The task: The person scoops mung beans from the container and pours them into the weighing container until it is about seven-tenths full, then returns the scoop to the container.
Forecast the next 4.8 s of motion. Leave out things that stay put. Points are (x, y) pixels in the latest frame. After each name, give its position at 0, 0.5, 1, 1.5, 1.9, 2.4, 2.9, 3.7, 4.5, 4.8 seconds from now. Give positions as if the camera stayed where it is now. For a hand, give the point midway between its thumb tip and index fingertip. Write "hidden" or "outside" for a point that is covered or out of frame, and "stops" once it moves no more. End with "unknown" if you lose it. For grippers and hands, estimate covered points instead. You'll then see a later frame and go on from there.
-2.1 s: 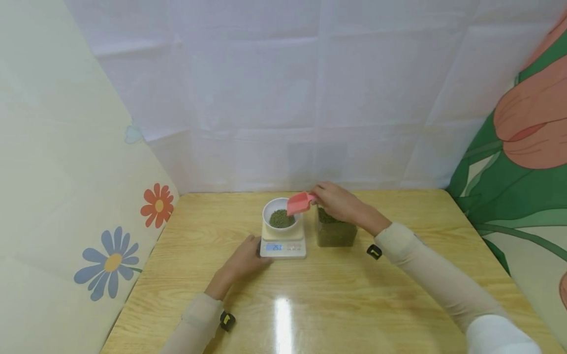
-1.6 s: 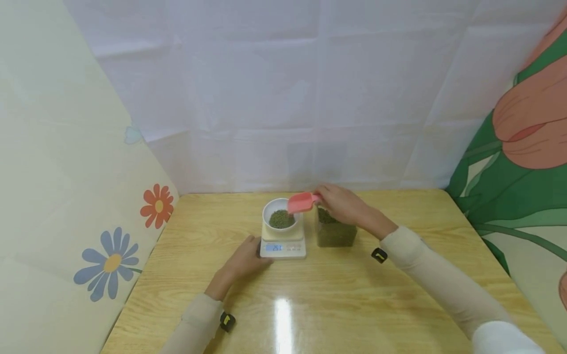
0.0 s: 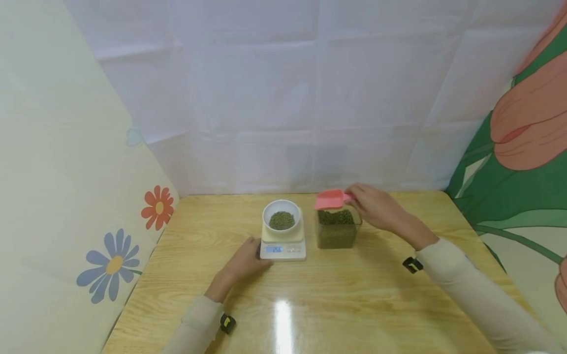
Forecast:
pink plastic scoop: (332, 199) (340, 201) (344, 205) (344, 207) (343, 210) (340, 211) (338, 212) (334, 212) stops
right hand: (349, 200) (357, 200) (359, 203) (358, 207) (355, 210) (351, 211) (348, 210) (345, 210) stops

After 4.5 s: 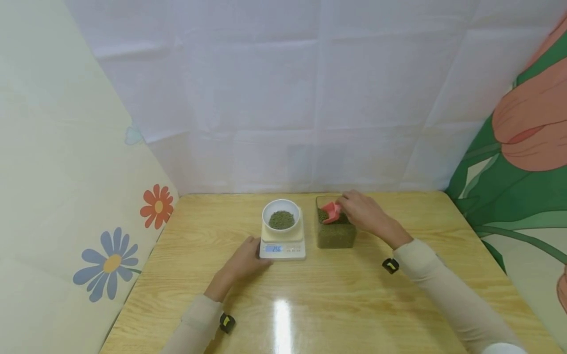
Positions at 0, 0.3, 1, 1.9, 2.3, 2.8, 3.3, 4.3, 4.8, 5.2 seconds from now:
pink plastic scoop: (331, 211) (331, 212) (330, 211) (331, 211) (333, 211) (335, 210) (336, 208) (338, 204) (339, 201) (339, 199)
right hand: (342, 210) (341, 209) (340, 209) (341, 208) (344, 207) (347, 207) (351, 204) (354, 202) stops

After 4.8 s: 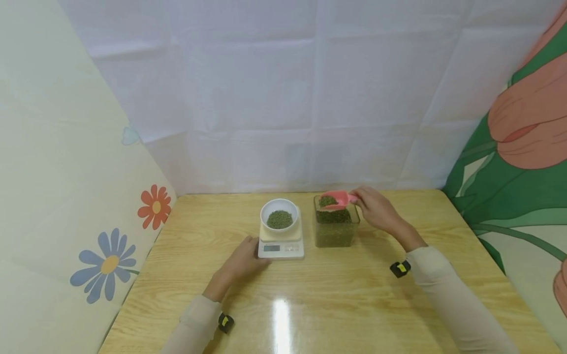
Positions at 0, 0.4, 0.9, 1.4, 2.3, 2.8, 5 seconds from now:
pink plastic scoop: (337, 201) (336, 199) (335, 196) (332, 195) (323, 193) (316, 192) (300, 200)
right hand: (354, 200) (354, 199) (353, 198) (350, 195) (340, 194) (333, 194) (315, 199)

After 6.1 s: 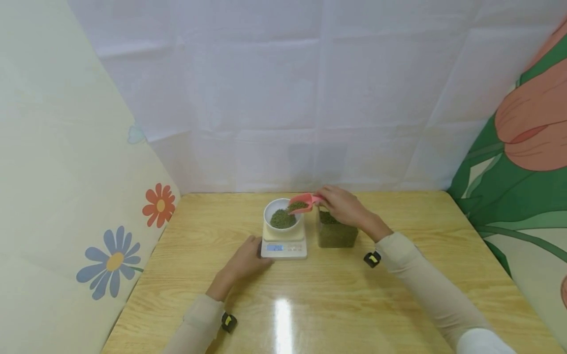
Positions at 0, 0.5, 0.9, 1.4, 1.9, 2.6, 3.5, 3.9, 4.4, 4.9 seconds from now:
pink plastic scoop: (302, 203) (302, 204) (301, 204) (301, 204) (300, 204) (302, 203) (320, 199) (327, 199) (338, 197) (347, 201)
right hand: (317, 202) (316, 203) (315, 203) (314, 203) (313, 202) (317, 202) (337, 199) (344, 199) (356, 197) (364, 200)

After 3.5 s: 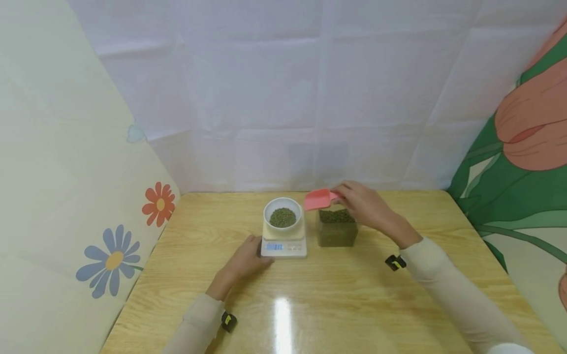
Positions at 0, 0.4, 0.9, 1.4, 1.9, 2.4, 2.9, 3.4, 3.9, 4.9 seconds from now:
pink plastic scoop: (320, 199) (327, 198) (337, 197) (346, 201) (350, 204) (349, 207) (348, 211) (346, 212) (343, 213) (337, 213)
right hand: (336, 198) (343, 198) (355, 196) (364, 200) (363, 203) (362, 205) (360, 211) (356, 214) (355, 212) (350, 209)

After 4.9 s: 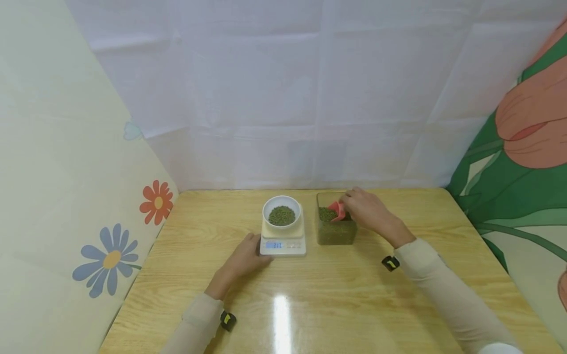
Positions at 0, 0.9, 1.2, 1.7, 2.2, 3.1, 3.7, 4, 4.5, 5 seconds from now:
pink plastic scoop: (337, 211) (333, 211) (332, 211) (331, 209) (332, 208) (333, 206) (334, 206) (335, 204) (336, 202) (336, 200)
right hand: (350, 207) (344, 208) (341, 207) (341, 206) (342, 204) (348, 203) (350, 203) (354, 201) stops

